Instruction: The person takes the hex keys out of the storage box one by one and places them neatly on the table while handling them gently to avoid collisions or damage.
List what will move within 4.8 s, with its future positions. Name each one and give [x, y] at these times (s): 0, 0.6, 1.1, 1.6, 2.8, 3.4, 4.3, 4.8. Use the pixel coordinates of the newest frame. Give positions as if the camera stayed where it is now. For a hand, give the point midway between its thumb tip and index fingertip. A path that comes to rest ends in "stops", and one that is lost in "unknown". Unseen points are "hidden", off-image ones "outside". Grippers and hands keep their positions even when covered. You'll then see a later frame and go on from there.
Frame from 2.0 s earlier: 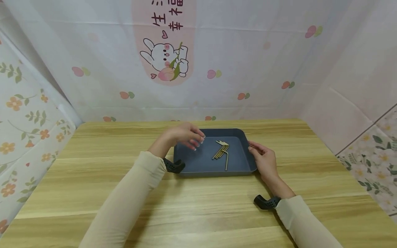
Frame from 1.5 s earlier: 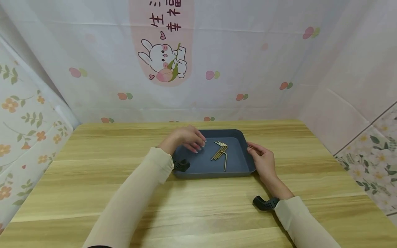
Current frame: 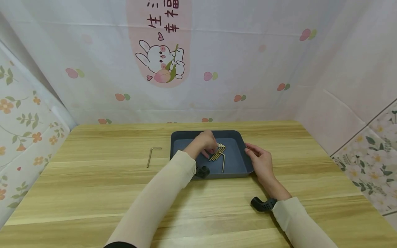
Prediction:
gold hex key: [215, 154] [214, 155] [214, 155] [214, 155] [213, 151] [210, 150] [202, 148] [196, 147]
left hand: [219, 150] [220, 150] [220, 149] [219, 149] [216, 148] [216, 146] [208, 144] [202, 143]

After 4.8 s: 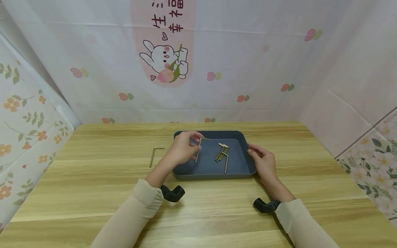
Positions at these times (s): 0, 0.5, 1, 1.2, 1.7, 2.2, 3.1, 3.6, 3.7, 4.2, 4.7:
gold hex key: [199, 147] [197, 146] [196, 146] [195, 146] [187, 141] [172, 139] [157, 140] [153, 141] [152, 141] [151, 147] [151, 150]
left hand: [205, 143] [202, 141] [201, 142] [201, 141] [192, 136] [177, 134] [162, 135] [157, 136] [157, 137] [155, 141] [156, 146]

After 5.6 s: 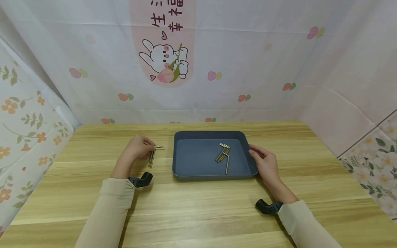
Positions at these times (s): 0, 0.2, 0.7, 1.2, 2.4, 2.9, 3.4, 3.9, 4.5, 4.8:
left hand: [157, 148] [157, 149] [157, 149] [157, 149] [181, 141] [198, 154] [209, 155] [223, 158] [229, 159] [233, 159]

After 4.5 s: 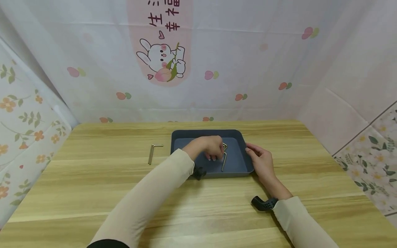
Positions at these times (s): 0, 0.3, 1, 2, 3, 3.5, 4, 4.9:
gold hex key: hidden hidden hidden hidden [209, 145] [195, 143] [186, 139] [160, 133]
gold hex key: [225, 160] [224, 159] [224, 158] [229, 157] [227, 149] stops
left hand: [226, 158] [229, 158] [227, 158] [230, 157] [214, 141] [200, 142] [190, 138] [164, 128]

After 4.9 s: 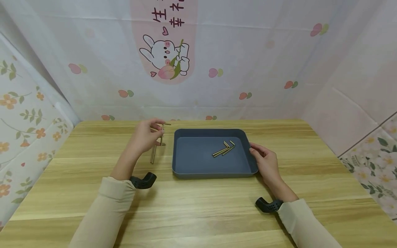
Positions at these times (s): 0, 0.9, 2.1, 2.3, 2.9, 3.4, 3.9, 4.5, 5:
gold hex key: [163, 132] [151, 139] [153, 148] [153, 149] [152, 150] [152, 151] [150, 153] [152, 153] [151, 150]
left hand: [167, 127] [157, 136] [156, 142] [156, 142] [155, 142] [157, 142] [157, 143] [157, 143] [158, 136]

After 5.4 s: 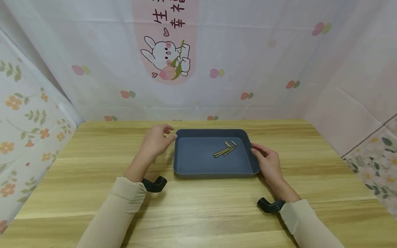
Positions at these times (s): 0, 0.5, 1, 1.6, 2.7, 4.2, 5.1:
gold hex key: [223, 150] [223, 150] [223, 150] [223, 150] [221, 152] [219, 144] [206, 141]
left hand: [177, 133] [200, 146] [211, 147] [221, 145] [228, 147] [224, 142] [214, 138]

